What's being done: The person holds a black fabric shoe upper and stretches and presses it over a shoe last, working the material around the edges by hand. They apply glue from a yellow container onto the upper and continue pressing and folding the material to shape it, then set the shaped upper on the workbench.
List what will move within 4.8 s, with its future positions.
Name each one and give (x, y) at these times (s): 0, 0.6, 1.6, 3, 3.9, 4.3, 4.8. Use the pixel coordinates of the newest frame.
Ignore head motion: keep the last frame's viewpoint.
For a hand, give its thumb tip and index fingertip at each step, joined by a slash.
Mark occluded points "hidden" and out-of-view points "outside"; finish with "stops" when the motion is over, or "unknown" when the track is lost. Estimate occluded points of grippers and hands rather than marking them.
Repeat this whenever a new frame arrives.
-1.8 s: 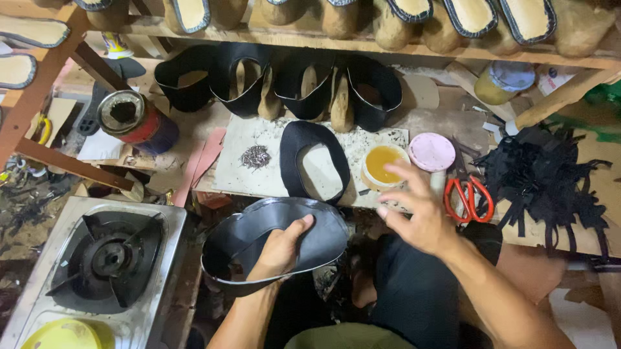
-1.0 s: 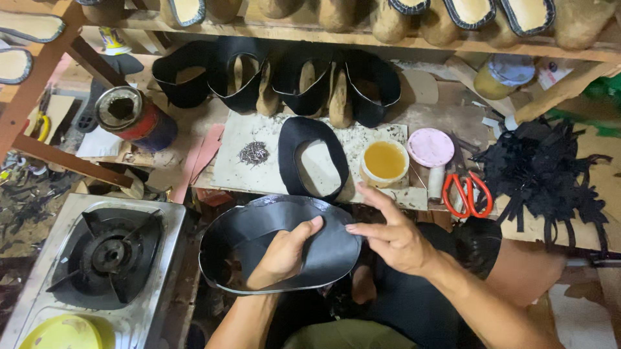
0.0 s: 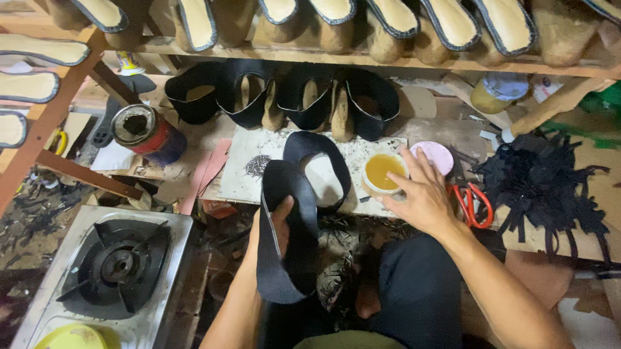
black fabric shoe upper: (287, 231) (318, 247) (309, 238) (311, 243) (311, 232) (307, 229) (288, 231)
left hand: (289, 204)/(293, 202) (326, 221)/(342, 214) (304, 206)/(319, 197) (325, 221)/(327, 246) (341, 223)/(352, 222) (333, 218)/(344, 212) (304, 203)/(310, 208)
right hand: (383, 201)/(390, 177) (369, 211)/(345, 198) (360, 227)/(352, 214) (372, 248)/(352, 246) (366, 247)/(353, 238) (369, 268)/(354, 261) (347, 284)/(368, 223)

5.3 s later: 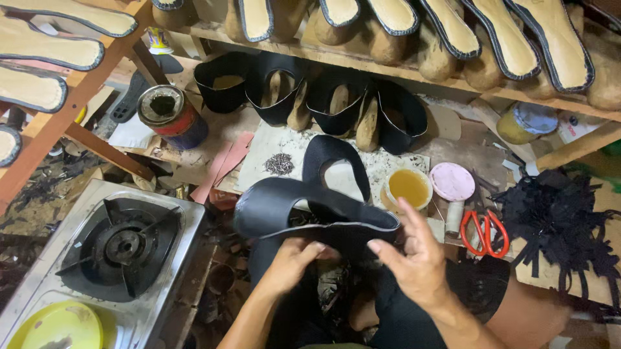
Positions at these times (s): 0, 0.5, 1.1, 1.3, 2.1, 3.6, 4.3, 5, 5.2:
black fabric shoe upper: (316, 219) (361, 135) (324, 78) (307, 86) stops
black fabric shoe upper: (336, 169) (336, 169) (336, 169) (336, 169) (340, 185) (307, 296) (299, 269) (307, 263) (313, 249)
left hand: (323, 244)/(333, 249) (301, 245)/(305, 243) (304, 241)/(307, 240) (303, 242)/(306, 240) (327, 217)/(322, 229) (365, 271)/(347, 265) (342, 270)/(338, 249) (329, 259)/(332, 232) (328, 255)/(337, 227)
right hand: (375, 247)/(402, 201) (397, 172)/(427, 141) (306, 74)/(343, 45) (293, 118)/(318, 81) (408, 234)/(413, 210) (364, 262)/(363, 237) (363, 261)/(361, 239) (404, 221)/(414, 204) (399, 241)/(399, 229)

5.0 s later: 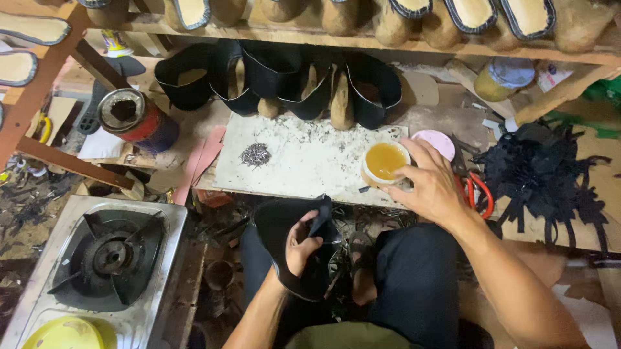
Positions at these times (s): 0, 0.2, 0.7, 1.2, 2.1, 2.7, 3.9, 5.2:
black fabric shoe upper: (296, 245) (301, 231) (311, 220) (335, 244) (332, 249) (306, 244) (344, 255) (330, 246)
left hand: (320, 238)/(321, 212) (320, 235)/(325, 206) (332, 235)/(340, 209) (334, 248)/(343, 229) (336, 240)/(338, 220) (315, 229)/(314, 198) (325, 227)/(330, 195) (313, 223)/(309, 191)
right hand: (389, 192)/(396, 174) (384, 212)/(383, 200) (375, 223)/(347, 216) (377, 250)/(351, 244) (371, 234)/(356, 225) (385, 189)/(390, 158) (361, 252)/(354, 239) (380, 249)/(369, 241)

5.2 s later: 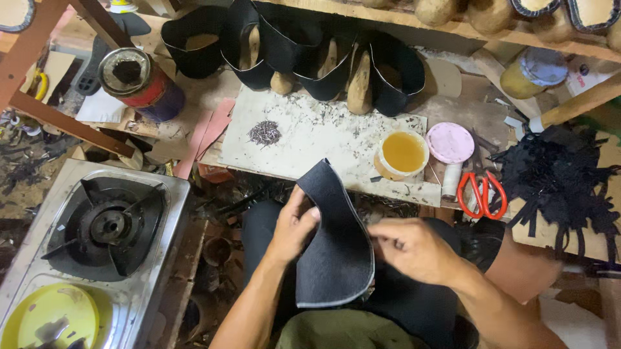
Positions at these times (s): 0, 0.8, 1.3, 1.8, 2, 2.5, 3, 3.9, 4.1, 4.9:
black fabric shoe upper: (335, 237) (306, 265) (295, 274) (288, 260) (316, 257) (320, 250) (348, 261) (255, 265) (271, 270) (318, 257)
left hand: (320, 212)/(319, 179) (332, 216)/(326, 198) (335, 218)/(340, 219) (312, 214)/(320, 208) (317, 205)/(326, 199) (335, 224)/(357, 227) (335, 213)/(349, 205) (318, 200)/(323, 203) (330, 207)/(333, 202) (338, 197)/(339, 200)
right hand: (386, 244)/(375, 235) (351, 232)/(360, 190) (358, 217)/(365, 182) (398, 181)/(410, 163) (391, 199)/(394, 192) (374, 228)/(364, 214) (375, 231)/(368, 224) (395, 186)/(405, 159) (400, 182)/(408, 175) (375, 222)/(356, 217)

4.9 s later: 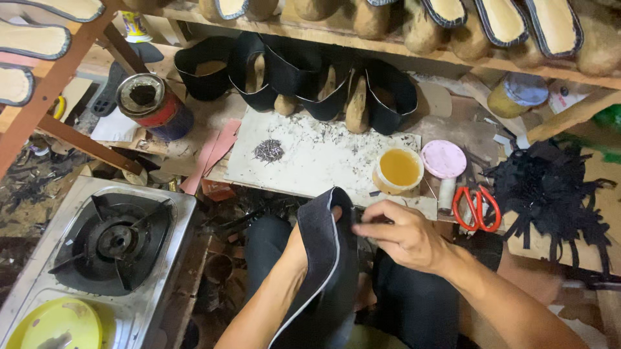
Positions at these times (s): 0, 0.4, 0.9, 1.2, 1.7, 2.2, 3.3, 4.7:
black fabric shoe upper: (318, 269) (326, 261) (278, 263) (338, 262) (336, 257) (303, 246) (327, 247) (314, 246)
left hand: (337, 210)/(338, 212) (314, 197)/(320, 195) (302, 192)/(312, 195) (335, 199)/(342, 197) (321, 196)/(328, 191) (296, 196)/(300, 189) (318, 188)/(335, 190) (341, 222)/(340, 235)
right hand: (374, 233)/(355, 228) (379, 227)/(366, 223) (396, 192)/(404, 179) (378, 210)/(364, 190) (376, 221)/(356, 217) (391, 196)/(398, 170) (365, 233)/(357, 206) (379, 215)/(374, 191)

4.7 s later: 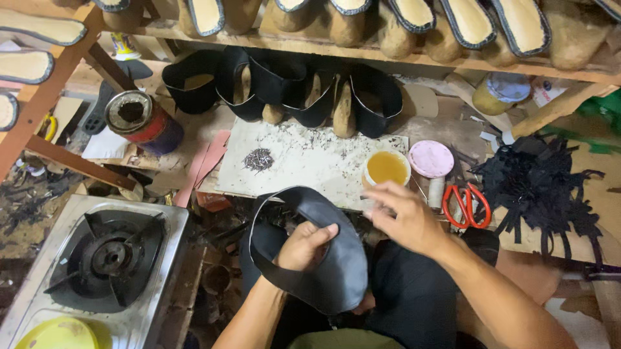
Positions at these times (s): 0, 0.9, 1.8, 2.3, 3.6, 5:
black fabric shoe upper: (309, 250) (299, 250) (297, 269) (294, 250) (291, 247) (315, 244)
left hand: (334, 225)/(334, 238) (331, 227)/(338, 236) (340, 247)/(344, 266) (334, 243)/(343, 243) (329, 234)/(342, 234) (323, 211)/(328, 215)
right hand: (370, 216)/(365, 192) (370, 238)/(349, 228) (376, 205)/(375, 178) (380, 243)/(366, 233) (369, 235)/(356, 234) (371, 223)/(365, 203)

